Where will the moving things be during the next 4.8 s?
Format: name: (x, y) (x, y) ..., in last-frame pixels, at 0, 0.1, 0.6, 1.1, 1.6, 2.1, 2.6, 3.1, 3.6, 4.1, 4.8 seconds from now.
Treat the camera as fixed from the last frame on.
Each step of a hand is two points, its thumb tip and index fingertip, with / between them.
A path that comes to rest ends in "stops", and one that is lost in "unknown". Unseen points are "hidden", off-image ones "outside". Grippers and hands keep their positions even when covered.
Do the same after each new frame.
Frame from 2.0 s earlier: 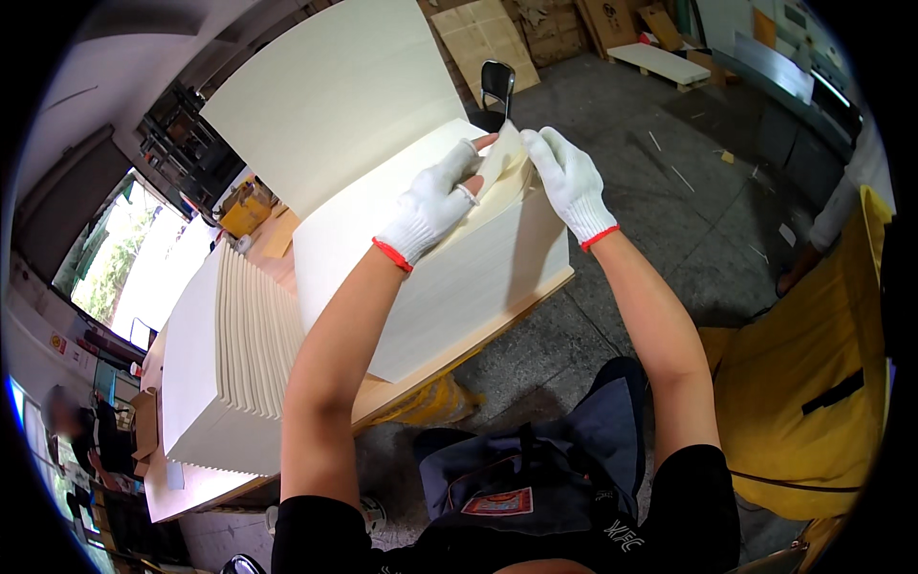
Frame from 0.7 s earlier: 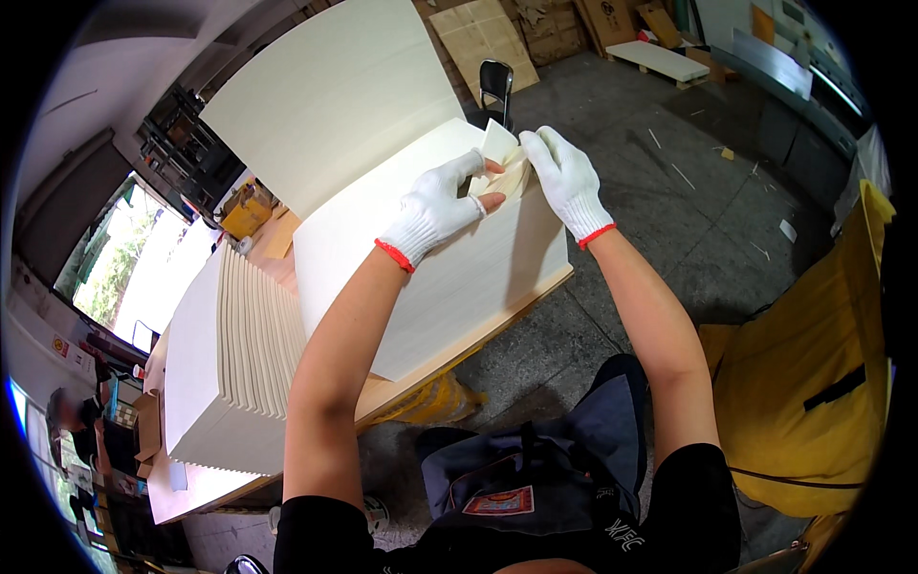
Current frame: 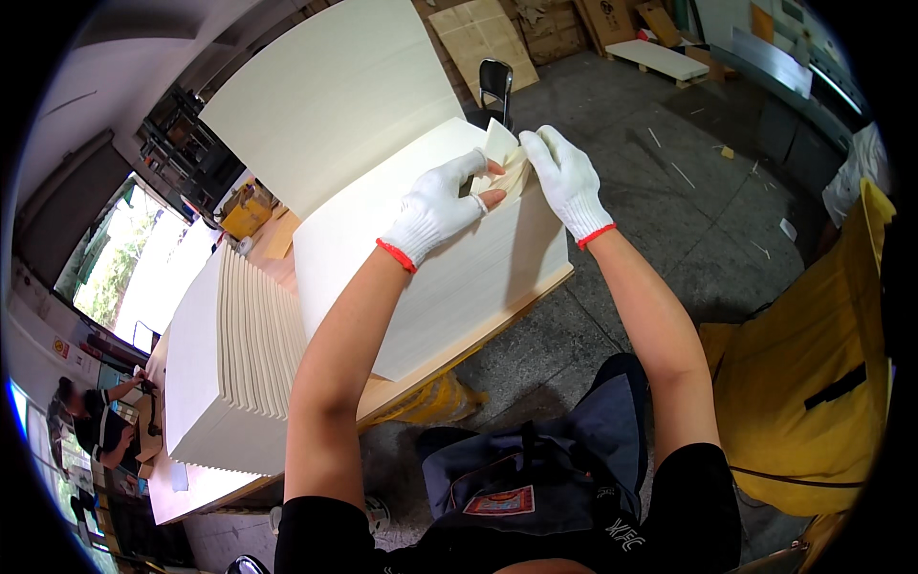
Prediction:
batch of large white paper sheets: (390, 205) (390, 205) (391, 205) (392, 204) (392, 205) (393, 204) (389, 201) (390, 202) (394, 201) (390, 200) (223, 223)
left hand: (498, 195)/(494, 179) (489, 184)/(494, 171) (503, 201)/(493, 177) (489, 184)/(494, 163) (491, 180)/(498, 169) (500, 193)/(496, 176) (500, 198)/(495, 177) (479, 177)/(496, 165) (490, 183)/(495, 175) (490, 199)/(498, 168) (160, 199)/(166, 202)
right hand: (526, 134)/(537, 153) (526, 133)/(534, 155) (524, 134)/(535, 153) (523, 133)/(532, 155) (522, 136)/(532, 156) (521, 136)/(534, 157) (522, 138)/(532, 154) (529, 170)/(547, 162) (528, 135)/(538, 157) (532, 135)/(540, 155) (320, 340)/(328, 281)

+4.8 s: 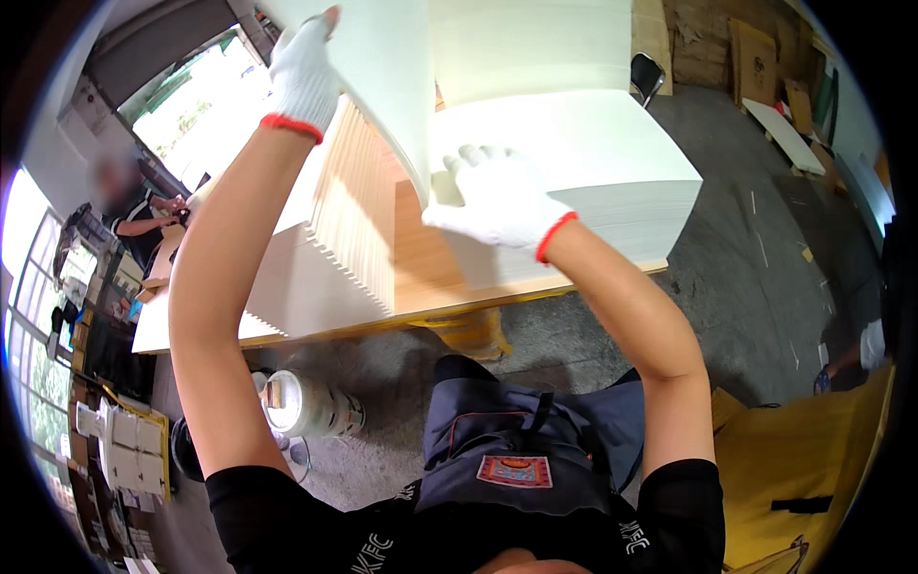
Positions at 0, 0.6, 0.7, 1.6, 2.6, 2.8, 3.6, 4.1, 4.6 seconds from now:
batch of large white paper sheets: (382, 65) (339, 53) (345, 39) (249, 142) (266, 186) (265, 186) (267, 186) (280, 182) (269, 172)
left hand: (329, 12)/(326, 21) (262, 50)/(275, 42) (266, 36)/(282, 24) (179, 221)/(182, 202) (211, 268)/(209, 254) (210, 269)/(209, 256) (209, 270)/(209, 256) (202, 275)/(201, 262) (166, 233)/(158, 209)
right hand: (436, 213)/(463, 164) (394, 155)/(415, 74) (392, 114)/(397, 41) (295, 115)/(302, 107) (307, 222)/(299, 201) (308, 221)/(302, 202) (305, 223)/(302, 205) (305, 229)/(310, 219) (357, 268)/(339, 236)

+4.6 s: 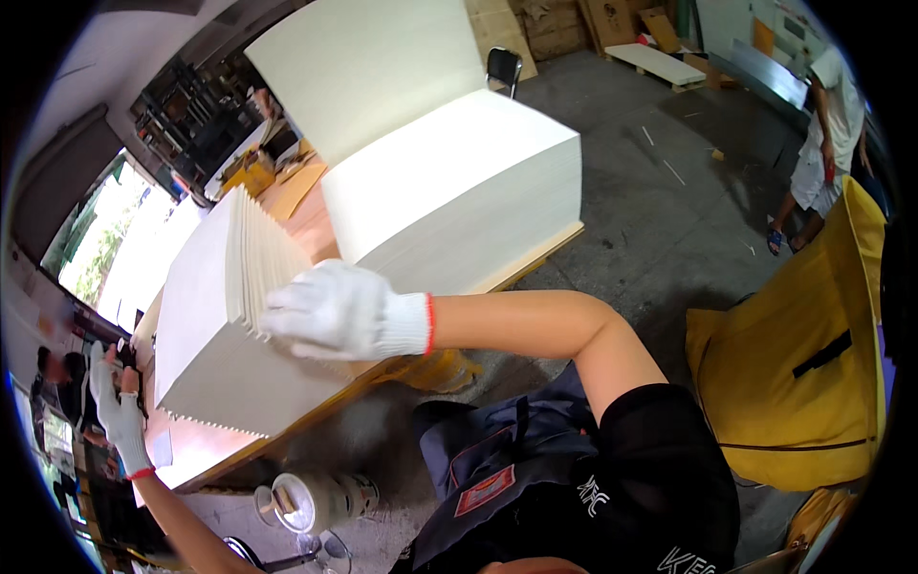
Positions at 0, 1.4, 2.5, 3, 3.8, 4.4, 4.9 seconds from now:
batch of large white paper sheets: (438, 165) (438, 165) (438, 165) (438, 165) (417, 159) stops
left hand: (124, 373)/(110, 352) (464, 125)/(458, 132) (476, 134)/(478, 136) (486, 138)/(484, 138) (521, 142)/(524, 128) (510, 136)/(516, 117) (516, 142)/(521, 124)
right hand: (301, 344)/(273, 320) (502, 395)/(497, 398) (595, 211)/(587, 217) (543, 128)/(568, 130) (555, 95)/(557, 117) stops

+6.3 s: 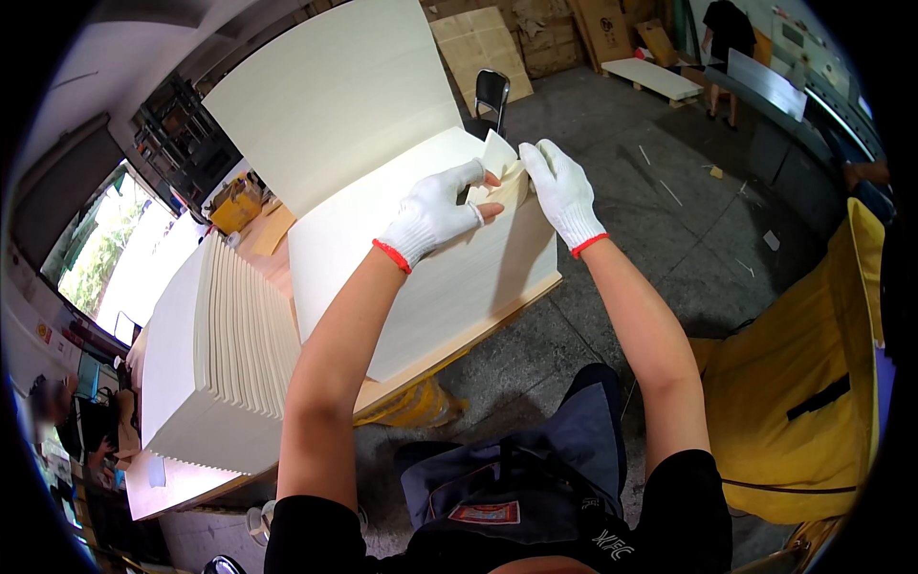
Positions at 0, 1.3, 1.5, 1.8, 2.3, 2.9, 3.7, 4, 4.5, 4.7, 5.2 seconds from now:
batch of large white paper sheets: (384, 208) (386, 207) (385, 207) (384, 207) (386, 207) (389, 206) (388, 207) (370, 227) (185, 232) (166, 247) (166, 239)
left hand: (494, 204)/(490, 191) (489, 201)/(489, 190) (493, 208)/(488, 191) (484, 189)/(492, 179) (490, 200)/(493, 186) (495, 206)/(495, 185) (481, 210)/(497, 183) (421, 165)/(414, 158) (158, 218)/(167, 218) (151, 229)/(164, 221) (147, 222)/(146, 207)
right hand: (526, 146)/(536, 165) (523, 146)/(536, 170) (524, 147)/(536, 170) (521, 147)/(534, 171) (522, 148)/(534, 171) (524, 149)/(534, 169) (537, 143)/(543, 161) (491, 147)/(495, 151) (327, 350)/(321, 286) (346, 341)/(325, 276) (349, 327)/(322, 272)

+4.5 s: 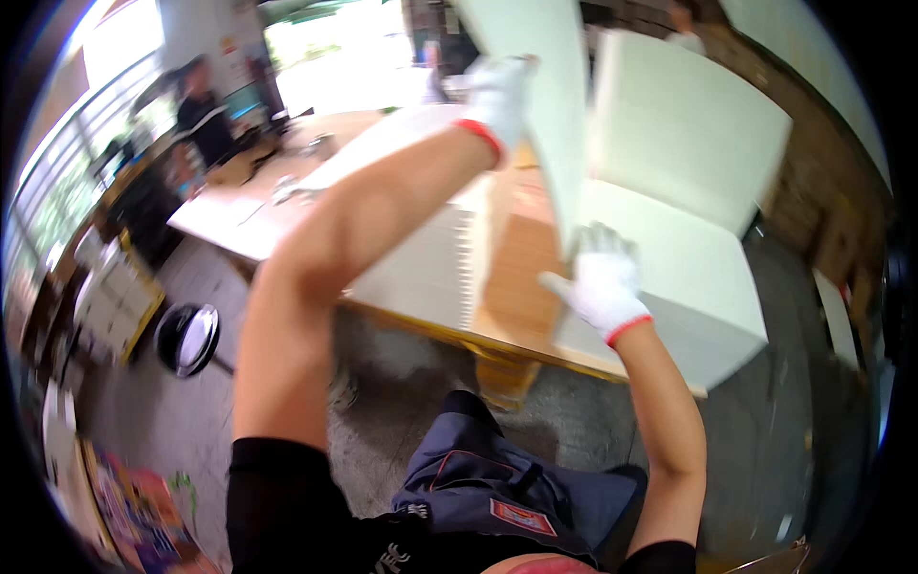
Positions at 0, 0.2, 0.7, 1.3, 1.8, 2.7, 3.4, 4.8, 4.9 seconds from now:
batch of large white paper sheets: (545, 93) (542, 85) (547, 79) (670, 116) (530, 67) (432, 159) (430, 152) (439, 137) (439, 137)
left hand: (544, 62)/(540, 69) (530, 61)/(538, 68) (509, 51)/(512, 40) outside (362, 72)/(365, 59) (330, 196)/(339, 175) (327, 192)/(325, 182) (537, 225)/(562, 204) (602, 258)/(628, 244)
right hand: (556, 280)/(593, 236) (565, 288)/(597, 233) (574, 282)/(596, 228) (704, 117)/(706, 58) (602, 70)/(618, 71) (485, 207)/(489, 184) (482, 211)/(482, 187) (723, 301)/(746, 283) (750, 319)/(770, 320)

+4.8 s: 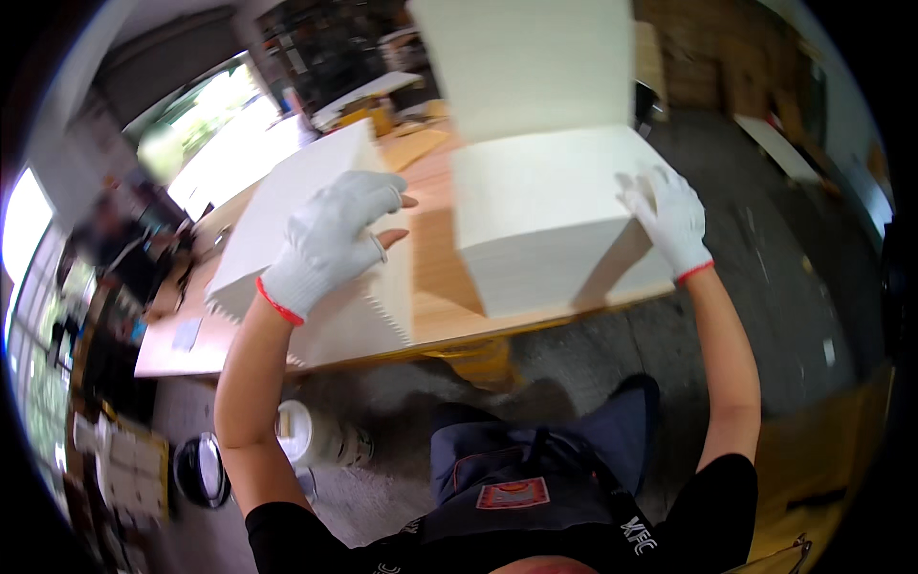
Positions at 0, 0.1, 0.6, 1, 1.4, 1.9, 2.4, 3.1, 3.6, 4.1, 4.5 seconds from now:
left hand: (387, 234)/(398, 203) (467, 227)/(485, 200) (610, 183)/(623, 175) (636, 180)/(639, 171) (641, 200)/(642, 174) (637, 196)/(640, 178) (639, 185)/(644, 171) (644, 196)/(648, 177) (643, 200)/(645, 183) (640, 185)/(644, 176) (644, 197)/(642, 182)
right hand: (624, 195)/(641, 164) (665, 195)/(688, 184) (662, 152)/(669, 170) (680, 157)/(675, 176) (680, 160)/(677, 175) (681, 158)/(676, 177) (679, 159)/(676, 180) stops

